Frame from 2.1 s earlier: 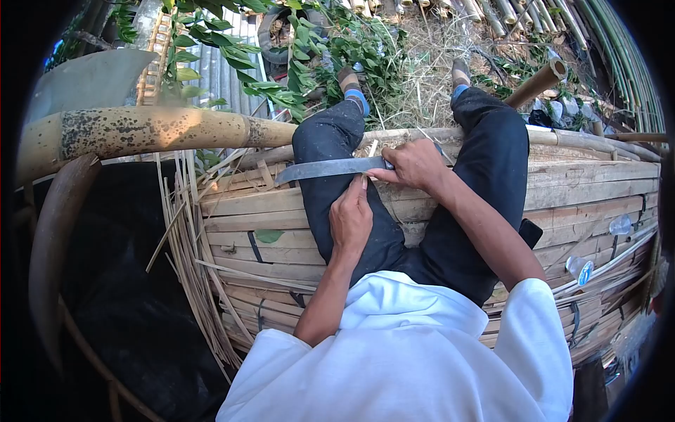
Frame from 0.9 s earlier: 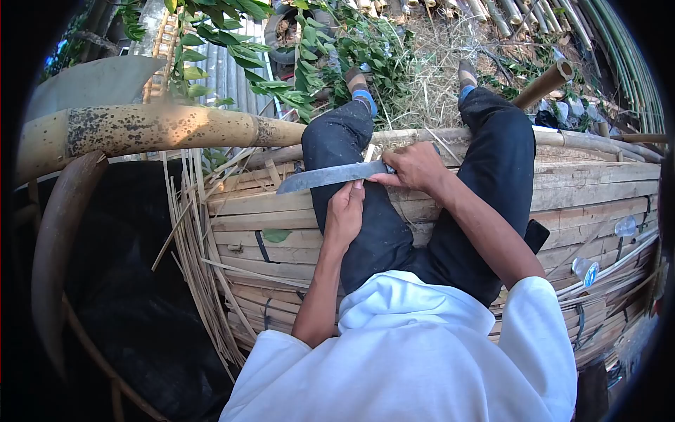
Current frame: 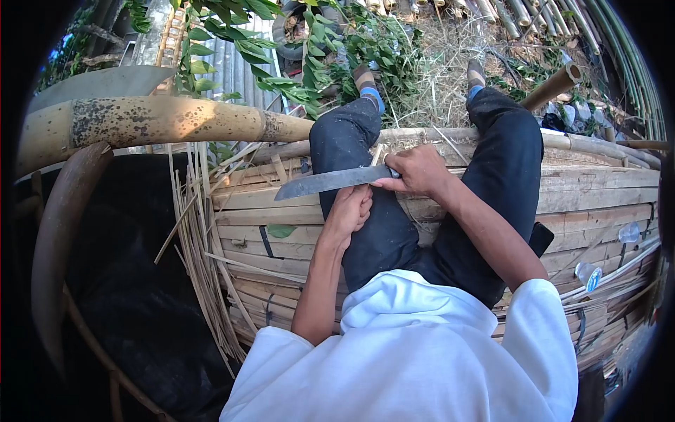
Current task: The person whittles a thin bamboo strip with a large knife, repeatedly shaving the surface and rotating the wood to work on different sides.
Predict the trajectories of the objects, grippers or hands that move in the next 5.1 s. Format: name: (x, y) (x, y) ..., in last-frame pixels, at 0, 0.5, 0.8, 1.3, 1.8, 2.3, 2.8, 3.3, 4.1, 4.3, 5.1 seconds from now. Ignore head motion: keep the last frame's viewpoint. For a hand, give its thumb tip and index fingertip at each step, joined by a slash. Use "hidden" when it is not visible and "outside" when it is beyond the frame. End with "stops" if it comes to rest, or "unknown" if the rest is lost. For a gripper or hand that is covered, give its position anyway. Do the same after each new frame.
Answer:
large steel knife: (356, 176) (412, 67) (360, 150) (357, 179) (353, 181) (350, 184) (388, 111) (385, 116) (355, 171) (352, 177) (362, 148)
thin bamboo strip: (368, 185) (351, 184) (361, 180) (368, 179) (360, 180) (367, 179) (366, 185) (368, 179) (372, 182) (369, 185) (360, 173)
left hand: (366, 174)/(365, 196) (347, 173)/(351, 198) (358, 172)/(358, 197) (363, 172)/(365, 197) (354, 169)/(355, 197) (366, 177)/(364, 198) (361, 175)/(364, 202) (364, 170)/(371, 193) (381, 178)/(380, 179) (371, 179)/(377, 184) (361, 168)/(368, 182)
right hand: (376, 182)/(396, 166) (425, 88)/(436, 112) (383, 153)/(401, 156) (376, 185)/(396, 169) (409, 116)/(416, 138) (373, 189)/(393, 175) (403, 123)/(422, 138) (396, 126)/(407, 148) (382, 176)/(402, 167) (378, 185)/(397, 172) (387, 158)/(410, 149)

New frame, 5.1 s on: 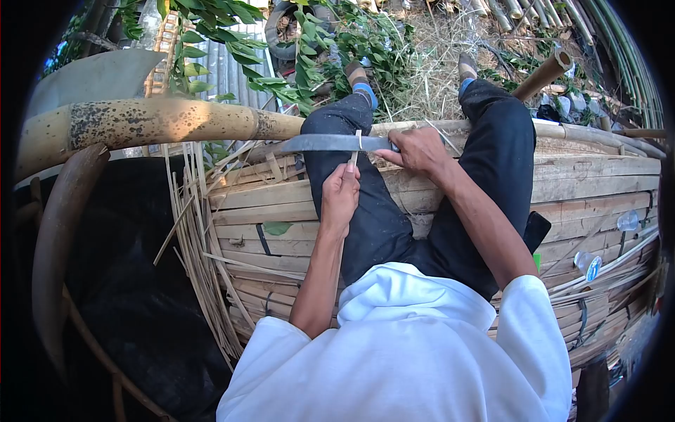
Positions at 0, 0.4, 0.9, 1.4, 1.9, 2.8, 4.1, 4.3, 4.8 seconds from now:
large steel knife: (353, 142) (366, 100) (346, 169) (359, 147) (353, 119) (341, 154) (352, 157) (355, 144) (383, 63)
thin bamboo strip: (351, 167) (356, 167) (362, 175) (353, 165) (334, 172) (346, 172) (356, 170) (354, 165) (343, 176)
left hand: (352, 161)/(360, 175) (355, 162)/(365, 172) (359, 168)/(368, 178) (352, 157)/(361, 172) (334, 161)/(342, 180) (347, 169)/(357, 176) (357, 172)/(355, 162) (353, 168)/(353, 159) (345, 177)/(345, 170)
right hand: (378, 150)/(401, 142) (388, 116)/(401, 126) (370, 173)/(382, 155) (377, 150)/(402, 135) (379, 127)/(396, 133) (363, 159)/(385, 149) (372, 165)/(390, 146) (374, 159)/(396, 143) (402, 77)/(422, 92)

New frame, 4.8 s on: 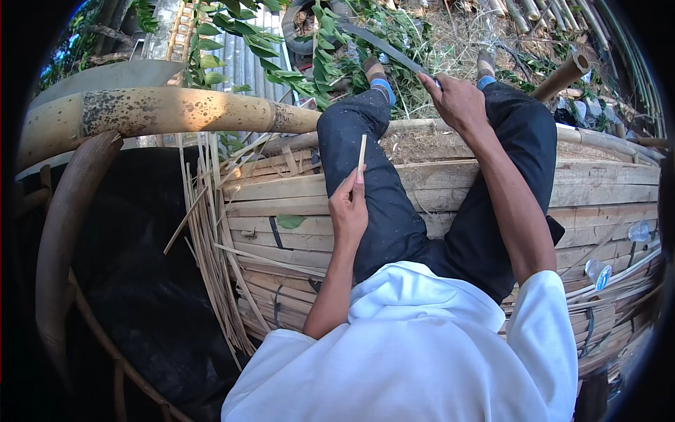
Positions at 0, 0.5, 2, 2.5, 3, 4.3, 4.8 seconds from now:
large steel knife: (403, 59) (367, 142) (360, 155) (432, 58) (360, 134) (356, 154) (360, 162)
thin bamboo strip: (360, 171) (375, 164) (373, 167) (360, 181) (368, 165) (374, 168) (377, 170)
left hand: (362, 172)/(362, 165) (379, 163)/(379, 159) (373, 167)/(376, 178) (361, 180)/(366, 192) (371, 166)/(375, 171) (373, 169)/(375, 167) (377, 172)/(374, 163)
right hand: (422, 74)/(441, 89) (391, 152)/(409, 144) (383, 160)/(406, 146) (447, 77)/(460, 101) (385, 147)/(406, 143) (383, 162)/(406, 155) (384, 167)/(405, 153)

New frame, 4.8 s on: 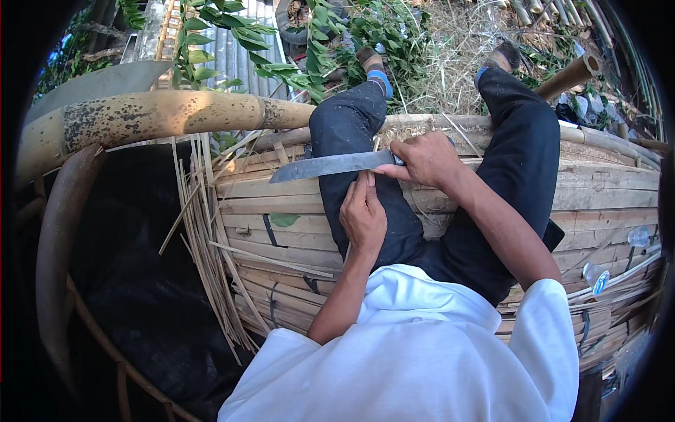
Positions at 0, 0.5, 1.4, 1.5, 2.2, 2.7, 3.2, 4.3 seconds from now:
large steel knife: (353, 162) (371, 148) (344, 141) (340, 160) (371, 149) (380, 128) (377, 159) (374, 163)
thin bamboo strip: (371, 172) (369, 169) (353, 171) (355, 171) (364, 172) (348, 168) (356, 176) (362, 178)
left hand: (371, 174)/(368, 163) (368, 171)/(368, 170) (350, 172)/(362, 180) (354, 171)/(365, 179) (365, 169)/(366, 185) (344, 166)/(358, 182) (353, 166)/(359, 191) (358, 171)/(369, 191)
right hand: (378, 169)/(401, 153) (391, 155)/(413, 137) (387, 150)/(393, 138) (385, 160)/(385, 146) (408, 139)/(414, 135) (426, 129)/(429, 122) (422, 152)/(423, 140) (419, 157)/(420, 147)

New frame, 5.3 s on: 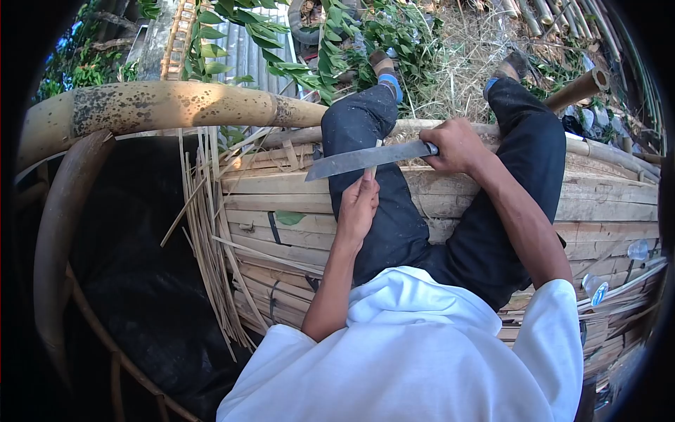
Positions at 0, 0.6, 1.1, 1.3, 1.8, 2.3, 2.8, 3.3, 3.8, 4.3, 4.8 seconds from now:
large steel knife: (386, 154) (391, 148) (418, 82) (385, 142) (383, 158) (444, 66) (376, 149) (435, 111) (383, 155) (394, 145) (388, 140)
left hand: (367, 166)/(374, 192) (366, 164)/(371, 191) (362, 162)/(373, 183) (367, 164)/(378, 180) (368, 174)/(375, 195) (363, 168)/(376, 183) (367, 171)/(374, 179) (369, 179)/(369, 187) (370, 173)/(369, 178) (368, 171)/(368, 182) (360, 171)/(366, 183)
right hand: (424, 152)/(429, 144) (427, 143)/(427, 133) (444, 110)/(447, 108) (422, 146)/(426, 138) (419, 154)/(419, 143) (460, 95)/(461, 94) (422, 151)/(424, 141) (460, 118)/(468, 118) (429, 159)/(432, 153) (436, 145)/(438, 138) (428, 149)/(430, 142)

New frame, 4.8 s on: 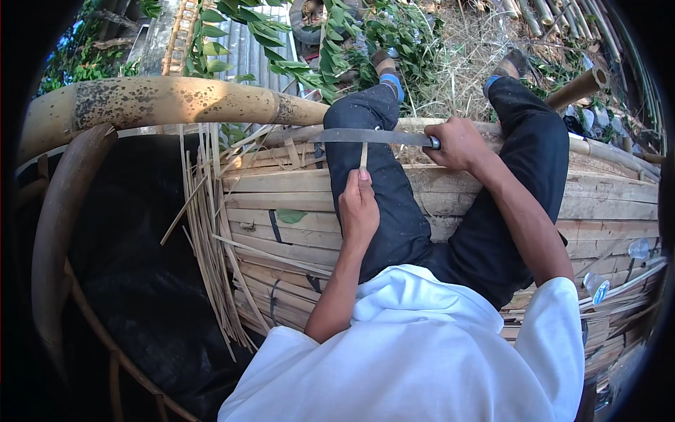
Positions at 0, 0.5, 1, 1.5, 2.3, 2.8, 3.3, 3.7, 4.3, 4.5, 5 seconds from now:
large steel knife: (390, 137) (385, 156) (399, 112) (377, 154) (375, 137) (375, 151) (400, 105) (395, 113) (375, 154) stops
thin bamboo strip: (363, 168) (376, 170) (368, 170) (372, 167) (367, 167) (372, 167) (382, 179) (382, 166) (374, 165) stops
left hand: (363, 168)/(368, 180) (376, 172)/(375, 177) (370, 169)/(375, 186) (370, 166)/(378, 183) (365, 163)/(376, 179) (370, 166)/(379, 183) (377, 175)/(384, 191) (379, 165)/(391, 177) (374, 164)/(374, 164) (374, 163)/(376, 167) (376, 165)/(377, 172)
right hand: (430, 147)/(432, 140) (429, 156)/(429, 147) (432, 129)/(435, 123) (421, 157)/(421, 147) (422, 146)/(425, 143) (414, 156)/(418, 149) (435, 127)/(441, 125) (433, 131)/(436, 129) (420, 155)/(421, 144) (420, 154)/(421, 143) (423, 152)/(419, 139)

